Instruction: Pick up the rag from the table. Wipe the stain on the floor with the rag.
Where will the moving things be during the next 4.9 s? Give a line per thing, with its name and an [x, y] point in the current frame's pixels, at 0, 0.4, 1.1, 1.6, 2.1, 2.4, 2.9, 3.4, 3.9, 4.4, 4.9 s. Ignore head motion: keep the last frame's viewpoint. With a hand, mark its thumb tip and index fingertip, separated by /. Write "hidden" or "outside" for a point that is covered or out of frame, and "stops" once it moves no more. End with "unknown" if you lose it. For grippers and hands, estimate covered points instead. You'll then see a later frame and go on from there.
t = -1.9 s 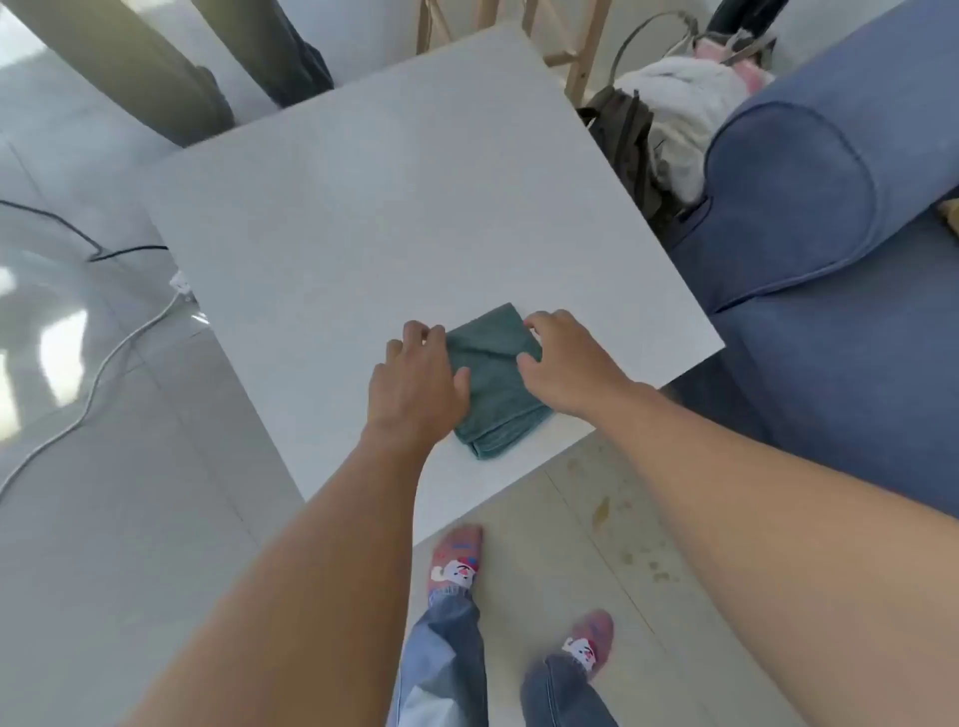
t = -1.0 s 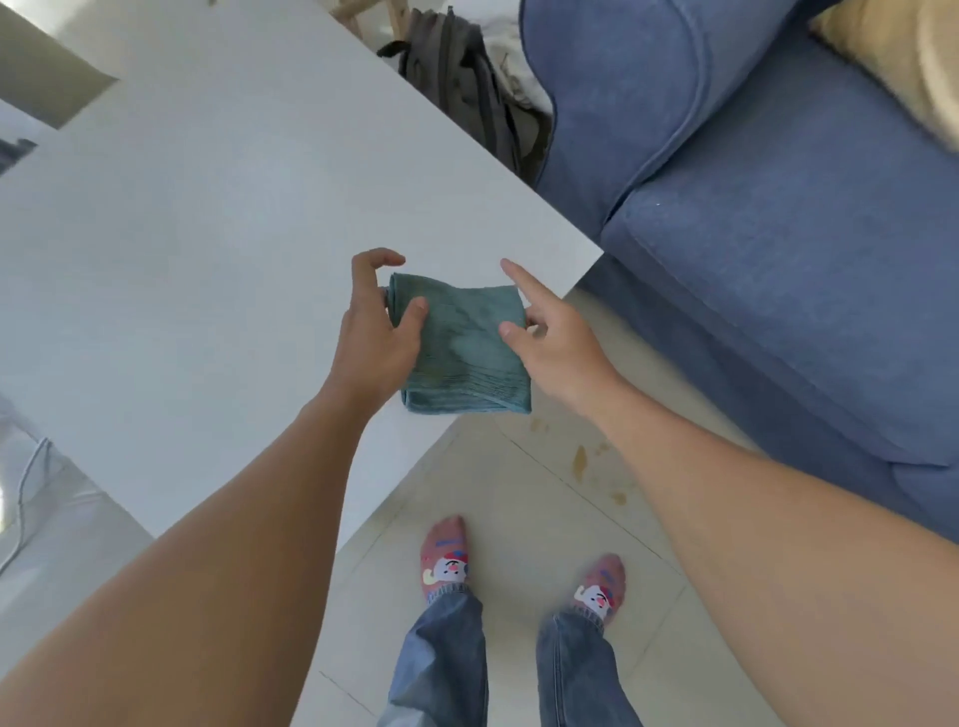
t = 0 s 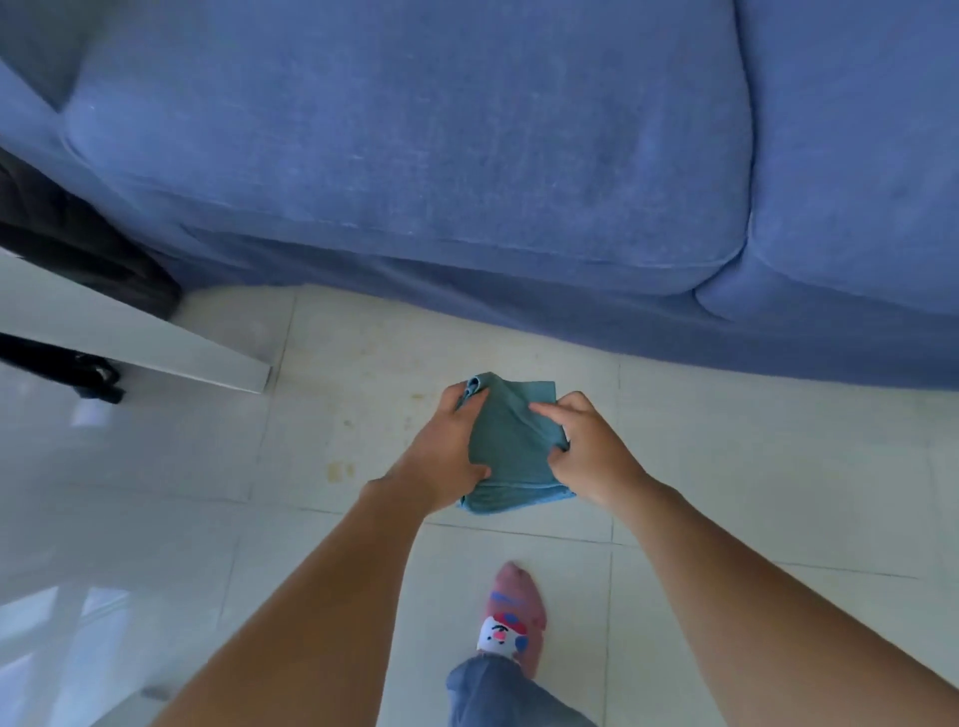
folded teal rag: [514, 444] [561, 432] [587, 422] [577, 432] [583, 440] [583, 440] [574, 456] [566, 459] [569, 468] [574, 478] [547, 487]
left hand: [487, 466]/[488, 385] [539, 440]/[557, 392] [558, 428]/[572, 385] [529, 444]/[532, 405] [535, 447]/[534, 408] [534, 447]/[534, 409] [525, 444]/[534, 411] [508, 445]/[536, 409] [506, 446]/[535, 409] [498, 454]/[524, 415] [492, 461]/[500, 427]
right hand: [562, 448]/[533, 405] [590, 444]/[582, 408] [608, 429]/[615, 405] [564, 445]/[581, 409] [570, 454]/[589, 418] [565, 453]/[579, 417] [560, 471]/[570, 431] [550, 475]/[558, 434] [554, 489]/[561, 447] [554, 491]/[568, 451] [518, 498]/[539, 456]

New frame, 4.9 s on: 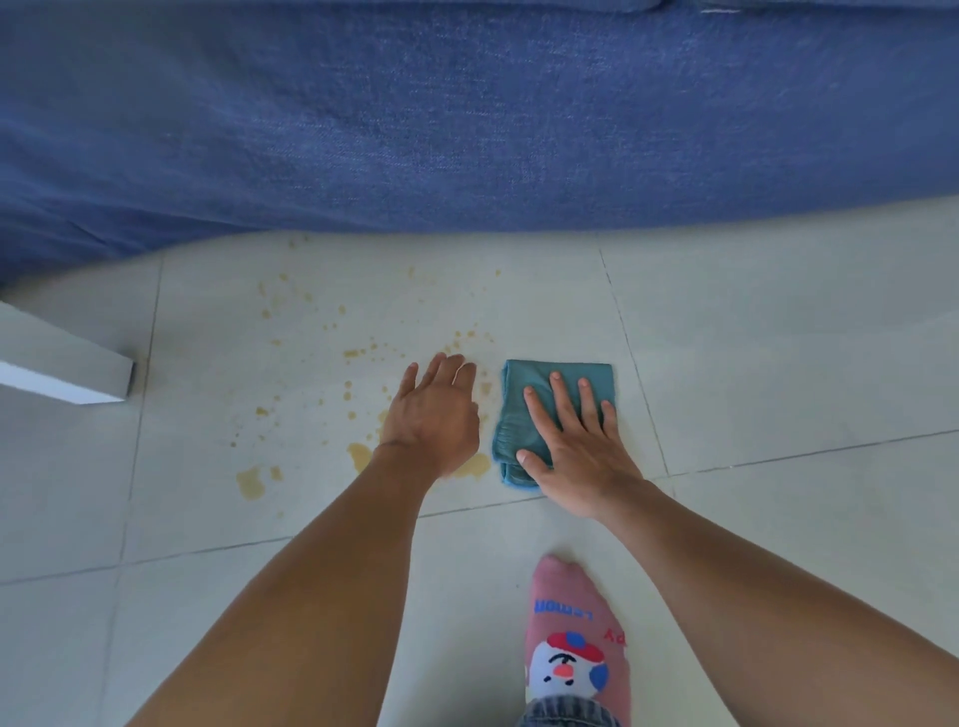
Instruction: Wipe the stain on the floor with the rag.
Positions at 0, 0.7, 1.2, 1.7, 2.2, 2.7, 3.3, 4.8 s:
folded teal rag: [556, 423] [530, 416] [525, 425] [509, 434] [475, 442] [423, 440] [329, 457] [354, 435]
left hand: [468, 399]/[468, 354] [323, 552]/[197, 508] [298, 541]/[179, 520] [287, 534]/[182, 517] [293, 534]/[179, 514] [291, 536]/[184, 517] [304, 543]/[193, 519] [291, 539]/[190, 518]
right hand: [521, 446]/[533, 383] [497, 447]/[511, 378] [496, 468]/[507, 386] [469, 477]/[500, 390] [439, 500]/[458, 395] [419, 487]/[386, 404] [315, 505]/[299, 417] [322, 486]/[311, 409]

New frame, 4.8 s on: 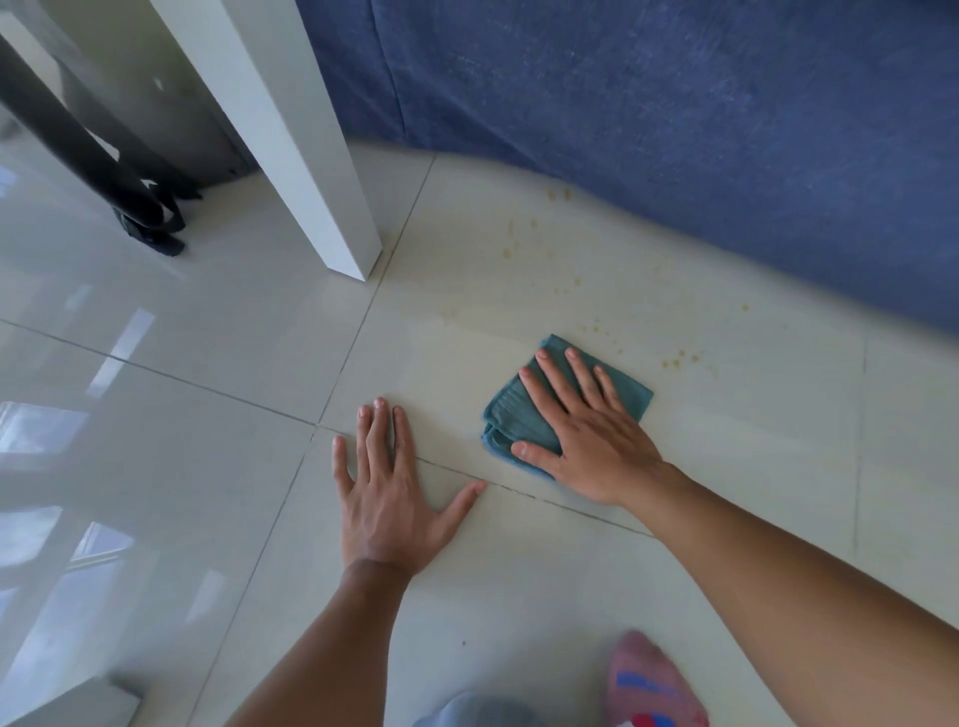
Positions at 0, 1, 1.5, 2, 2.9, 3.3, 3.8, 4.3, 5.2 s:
folded teal rag: [563, 411] [607, 445] [700, 479] [707, 467] [746, 395] [778, 404] [738, 345] [646, 348] [580, 236]
left hand: [477, 479]/[391, 414] [482, 484]/[401, 414] [505, 429]/[428, 358] [497, 420]/[432, 358] [493, 418]/[433, 362] stops
right hand: [516, 444]/[528, 365] [559, 482]/[565, 400] [678, 472]/[687, 417] [683, 442]/[715, 412] [736, 396]/[801, 386] [773, 400]/[840, 377] [725, 315]/[771, 285] [633, 333]/[649, 286] [562, 225]/[563, 173]

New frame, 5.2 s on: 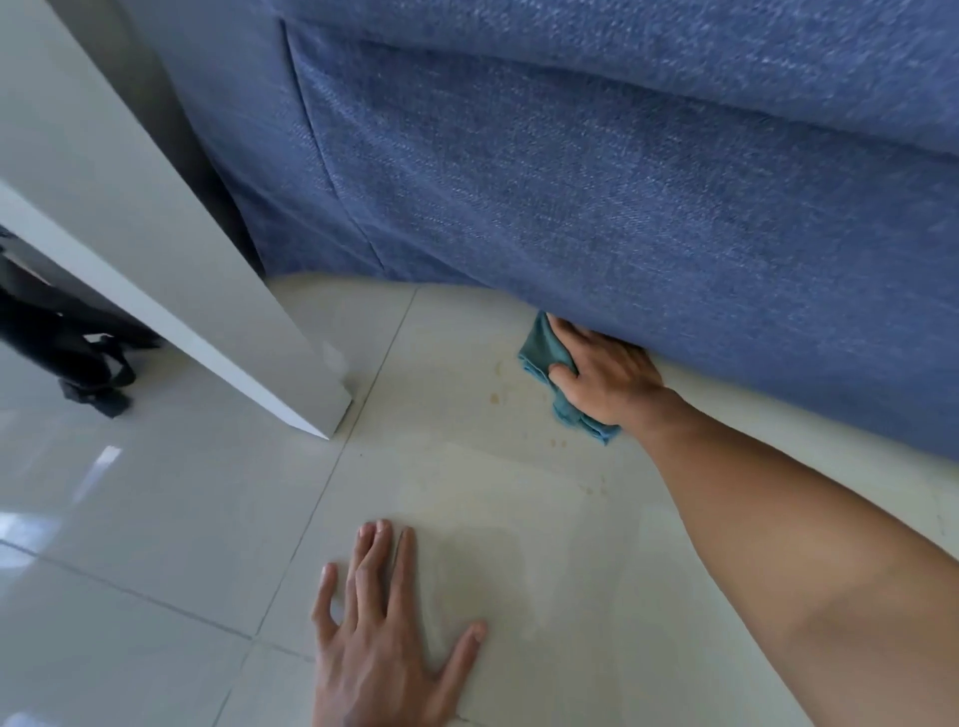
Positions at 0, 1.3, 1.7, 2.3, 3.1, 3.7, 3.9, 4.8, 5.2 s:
folded teal rag: [575, 373] [463, 409] [499, 443] [443, 455] [436, 497] [524, 469] [610, 464] [684, 654] [686, 503]
left hand: [479, 628]/[404, 544] [477, 623]/[402, 541] [483, 634]/[385, 542] [477, 632]/[388, 540] [446, 684]/[361, 578] [437, 671]/[374, 583] [429, 667]/[373, 582] [436, 682]/[371, 589] [446, 675]/[379, 583]
right hand: [554, 363]/[552, 306] [445, 412]/[409, 356] [472, 452]/[450, 379] [412, 470]/[397, 394] [405, 524]/[389, 438] [497, 473]/[498, 395] [585, 456]/[599, 385] [653, 659]/[668, 555] [652, 485]/[695, 423]

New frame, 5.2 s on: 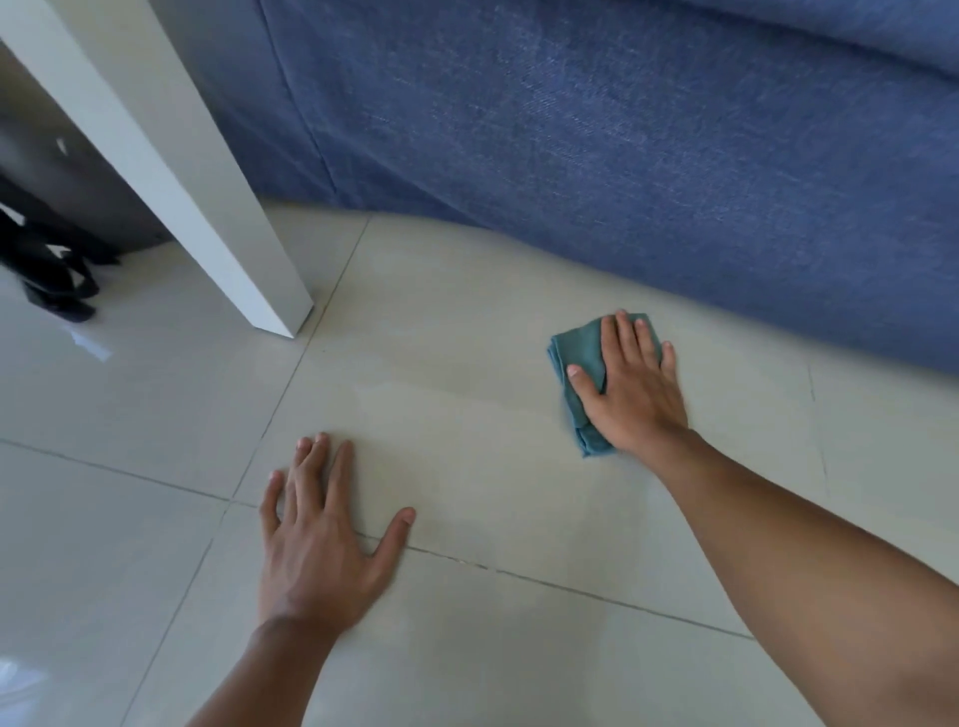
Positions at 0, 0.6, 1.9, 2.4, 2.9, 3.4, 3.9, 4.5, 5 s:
folded teal rag: [607, 379] [472, 454] [523, 468] [666, 499] [380, 443] [465, 479] [461, 426] [528, 505] [523, 514]
left hand: [403, 512]/[342, 449] [392, 508]/[335, 447] [393, 504]/[344, 447] [298, 529]/[269, 468] [274, 522]/[257, 473] [269, 527]/[254, 475] [275, 524]/[257, 474] [304, 528]/[264, 478] [482, 480]/[459, 439]
right hand: [577, 363]/[614, 316] [449, 465]/[449, 386] [497, 483]/[502, 397] [635, 485]/[671, 416] [325, 474]/[342, 378] [415, 508]/[427, 408] [413, 424]/[444, 352] [465, 512]/[503, 430] [540, 459]/[507, 396]

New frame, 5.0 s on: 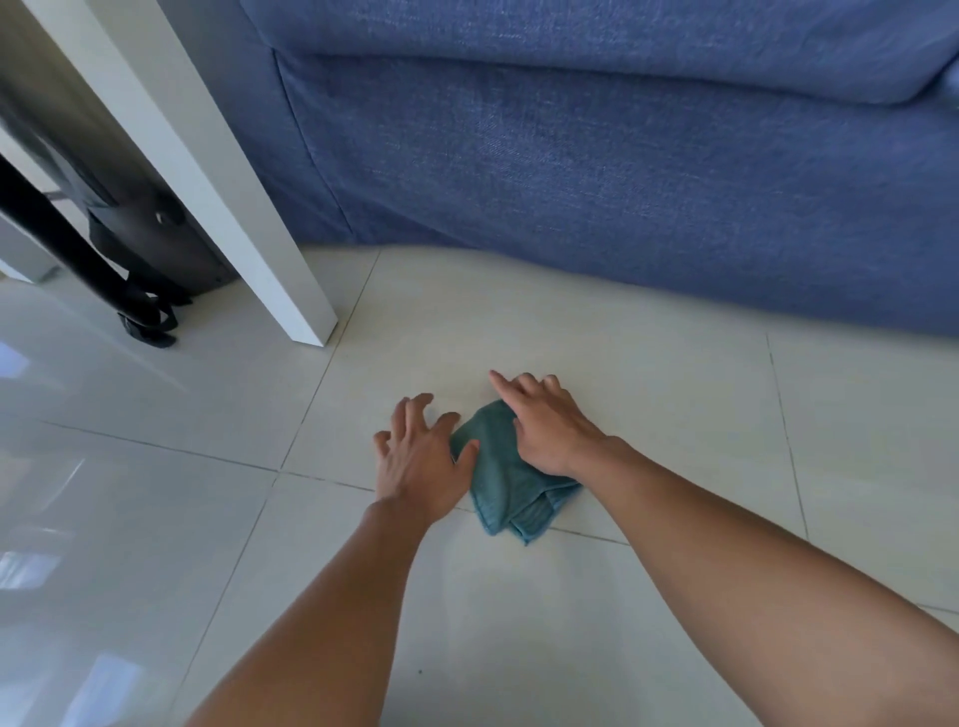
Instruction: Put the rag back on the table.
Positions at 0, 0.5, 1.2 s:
folded teal rag: [515, 469] [523, 463] [225, 235]
left hand: [477, 439]/[459, 413] [469, 422]/[468, 429] [39, 201]/[41, 90]
right hand: [527, 423]/[496, 376] [531, 405]/[536, 409] [203, 74]/[263, 60]

